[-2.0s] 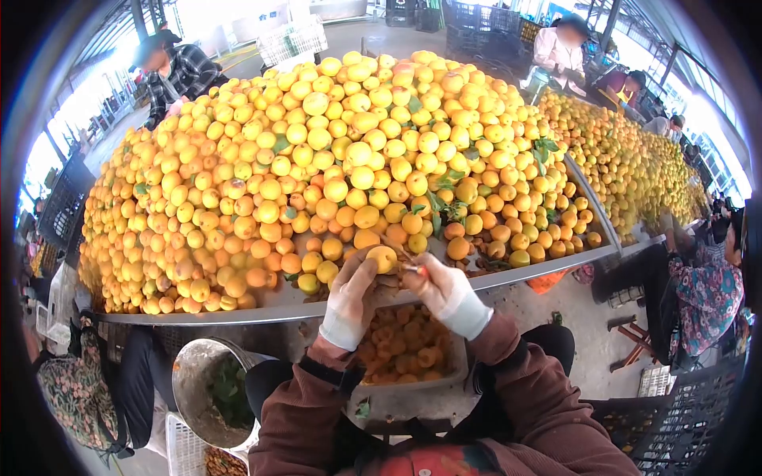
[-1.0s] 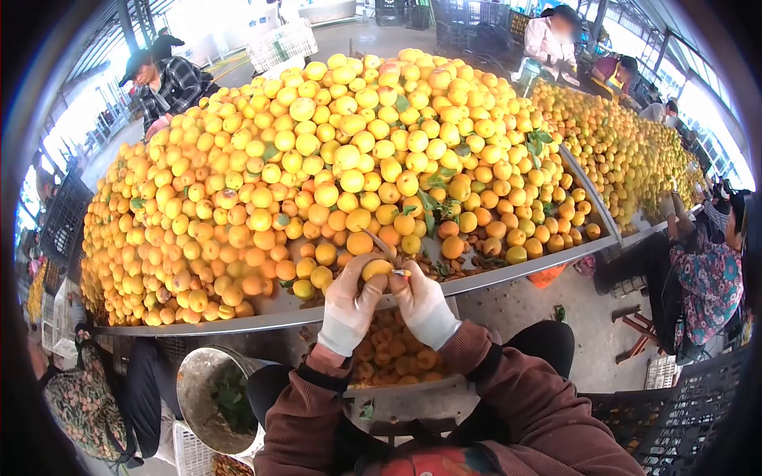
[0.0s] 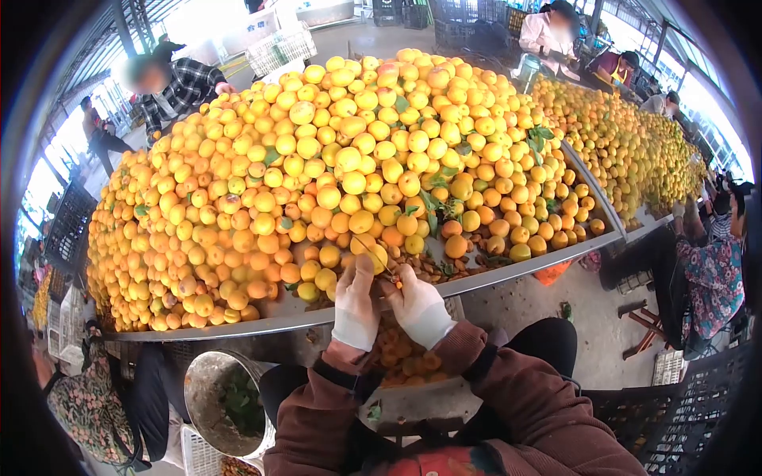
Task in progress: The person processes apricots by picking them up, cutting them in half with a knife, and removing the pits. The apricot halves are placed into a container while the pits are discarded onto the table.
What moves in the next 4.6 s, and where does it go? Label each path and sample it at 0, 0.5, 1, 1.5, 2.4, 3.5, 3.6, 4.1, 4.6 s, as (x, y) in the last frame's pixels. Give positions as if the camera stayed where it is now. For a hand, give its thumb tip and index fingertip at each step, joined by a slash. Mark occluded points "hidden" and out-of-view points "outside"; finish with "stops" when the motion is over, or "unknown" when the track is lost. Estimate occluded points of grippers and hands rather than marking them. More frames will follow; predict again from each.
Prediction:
curved knife with red handle: (386, 269) (380, 269) (373, 272) (384, 273) (408, 255) (371, 290) (373, 296) (406, 261) (404, 259)
yellow-orange apricot: (373, 258) (366, 258) (361, 269) (375, 282) (380, 274) (360, 286) (361, 288) (391, 271) (386, 271)
left hand: (368, 260)/(377, 251) (367, 274)/(370, 260) (356, 279)/(353, 265) (372, 289)/(380, 271) (370, 282)/(372, 260) (372, 284)/(362, 262) (375, 286)/(366, 265) (383, 281)/(382, 264) (377, 281)/(376, 262)
right hand: (385, 288)/(400, 276) (379, 286)/(394, 272) (374, 293)/(373, 279) (378, 290)/(389, 261) (392, 280)/(398, 271) (387, 306)/(387, 282) (388, 308)/(390, 285) (388, 279)/(409, 263) (400, 273)/(410, 261)

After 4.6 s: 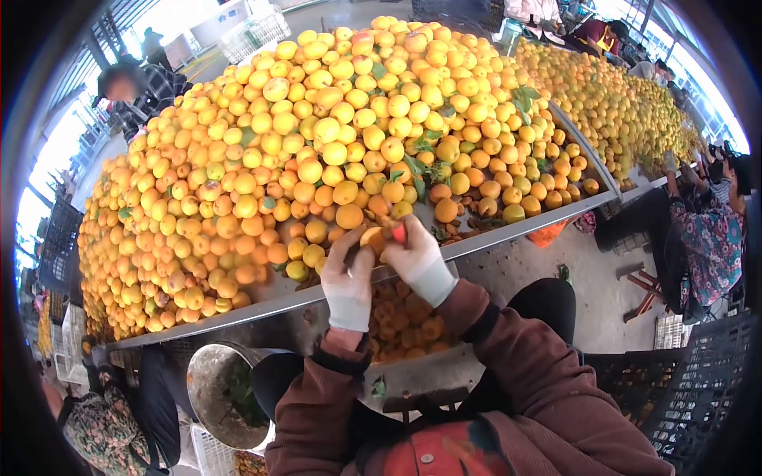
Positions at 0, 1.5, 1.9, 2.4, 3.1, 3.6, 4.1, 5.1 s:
curved knife with red handle: (392, 226) (405, 219) (400, 236) (390, 241) (383, 244) (381, 248) (375, 249) (393, 216)
orange apricot: (446, 211) (370, 250) (381, 253) (365, 245) (370, 240) (368, 233) (357, 230) (388, 243)
left hand: (365, 251)/(361, 232) (353, 253)/(375, 231) (361, 249)/(387, 237) (352, 241)/(366, 231) (345, 239)/(370, 225) (352, 228)/(370, 233) (348, 232)/(352, 213) (381, 250)/(378, 230)
right hand: (388, 241)/(398, 228) (422, 240)/(401, 252) (402, 260)/(402, 257) (391, 253)/(403, 249) (385, 265)/(388, 266) (378, 263)/(391, 258) (375, 265)/(389, 259) (388, 232)/(395, 233)

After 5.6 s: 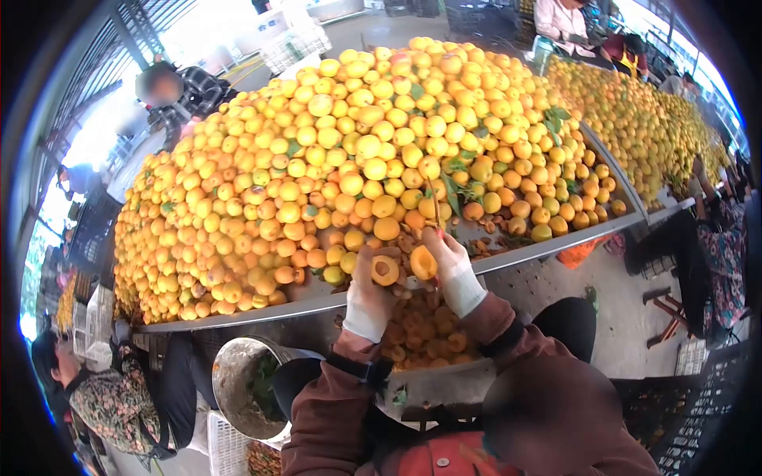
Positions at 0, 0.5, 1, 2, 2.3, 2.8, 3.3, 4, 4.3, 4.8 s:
curved knife with red handle: (437, 219) (460, 181) (465, 213) (465, 196) (490, 190) (468, 194) (436, 199) (420, 218) (414, 225) (426, 209)
orange apricot: (386, 269) (396, 272) (410, 267) (410, 268) (409, 255) (383, 259) (363, 238) hidden hidden hidden
yellow apricot: (438, 225) (438, 225) (438, 225) (438, 225) (438, 225) (438, 225) (427, 207) (394, 249) (404, 251) (388, 241)
left hand: (380, 265)/(392, 255) (403, 273)/(389, 249) (404, 259)/(410, 252) (414, 266)/(422, 257) (397, 246)/(409, 243) (401, 266)/(390, 245) (376, 250)/(363, 228) (379, 255)/(390, 243) (397, 258)/(399, 241) (382, 251)/(391, 232)
right hand: (432, 229)/(422, 241) (435, 195)/(438, 227) (435, 208)/(440, 228) (434, 200)/(439, 229) (465, 187)/(466, 219) (455, 200)/(453, 210) (425, 210)/(439, 196) (395, 249)/(401, 225) (410, 238)/(421, 228) (424, 225)/(420, 222)

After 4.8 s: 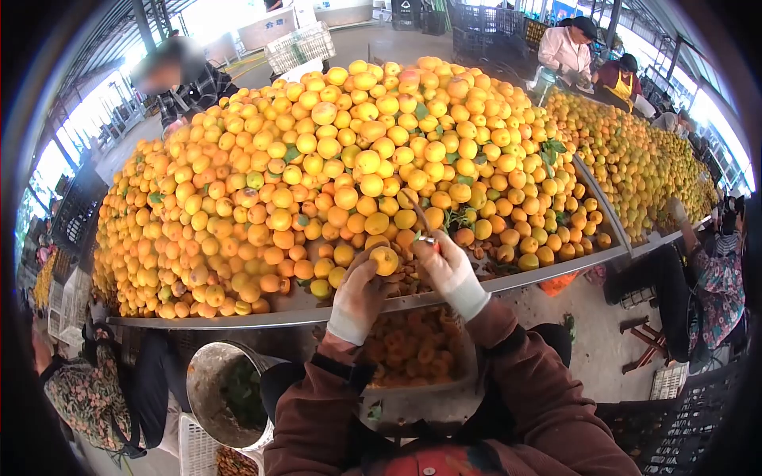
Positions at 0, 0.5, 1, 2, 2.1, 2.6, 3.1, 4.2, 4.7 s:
curved knife with red handle: (425, 232) (410, 238) (406, 241) (404, 242) (398, 238) (394, 249) (406, 247) (386, 259) (386, 260)
yellow apricot: (383, 261) (389, 258) (385, 259) (360, 252) (359, 249) (371, 253) (382, 257) (369, 249) (372, 249)
left hand: (378, 271)/(388, 252) (376, 259)/(391, 248) (384, 266)/(384, 247) (363, 261)/(358, 240) (353, 256)/(357, 236) (363, 260)/(369, 236) (381, 268)/(383, 246) (363, 262)/(369, 237) (377, 256)/(374, 237)
right hand: (422, 248)/(417, 245) (413, 255)/(406, 264) (408, 258)/(401, 264) (402, 258)/(409, 257) (399, 258)/(400, 262) (395, 268)/(396, 270) (395, 263)/(405, 247) (387, 279)/(397, 277) (385, 281)/(400, 270)

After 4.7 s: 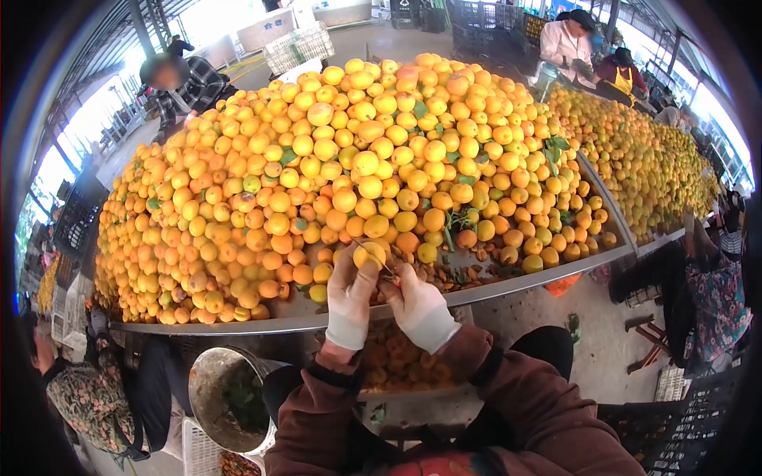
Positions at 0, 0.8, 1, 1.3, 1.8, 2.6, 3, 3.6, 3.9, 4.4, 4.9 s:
curved knife with red handle: (385, 267) (381, 270) (383, 266) (379, 275) (411, 239) (431, 243) (424, 250) (425, 246) (493, 225) (459, 226) (446, 220)
yellow apricot: (369, 256) (362, 255) (365, 252) (367, 262) (396, 267) (380, 296) (407, 286) (395, 291) (415, 293) (402, 288) (392, 277)
left hand: (374, 264)/(371, 243) (356, 253)/(362, 239) (355, 254)/(366, 242) (389, 277)/(373, 253) (389, 276)/(394, 265) (376, 286)/(388, 287) (388, 290)/(391, 279) (375, 282)/(398, 292) (400, 285)/(418, 286) (389, 278)/(402, 277) (386, 274)/(397, 265)
right hand: (384, 288)/(399, 277) (380, 289)/(393, 275) (379, 287)/(394, 276) (380, 291)/(395, 279) (402, 255)/(410, 259) (428, 253)/(412, 265) (413, 258)/(410, 270) (410, 254)/(408, 265) (458, 221)/(457, 252) (423, 222)/(427, 238) (414, 217)/(415, 235)

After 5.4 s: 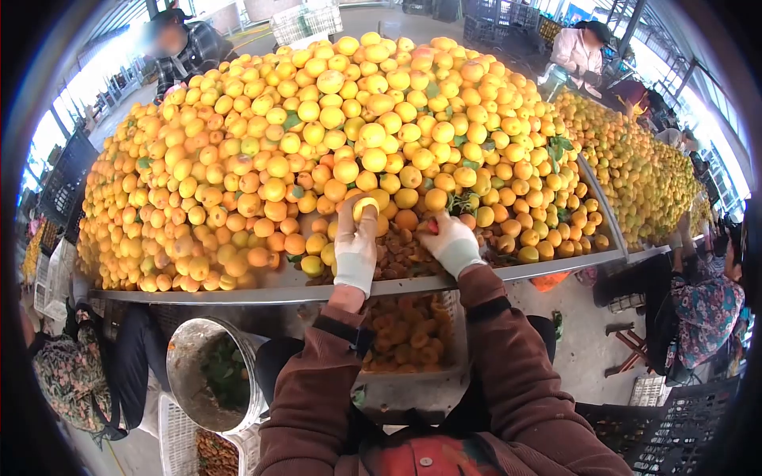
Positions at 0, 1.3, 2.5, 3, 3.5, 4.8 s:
curved knife with red handle: (433, 224) (412, 249) (404, 258) (409, 256) (408, 244) (389, 258)
greenish-yellow apricot: (431, 236) (402, 241) (392, 243) (397, 243) (397, 238) (380, 243)
left hand: (370, 208)/(366, 196) (395, 239)/(400, 224) (385, 236)/(391, 238) (401, 246)/(395, 228) (404, 241)/(396, 219) (377, 251)/(377, 238)
right hand: (424, 232)/(439, 225) (411, 272)/(421, 268) (399, 274)/(415, 265) (406, 275)/(417, 264) (403, 270)/(413, 263) (383, 275)/(399, 260)

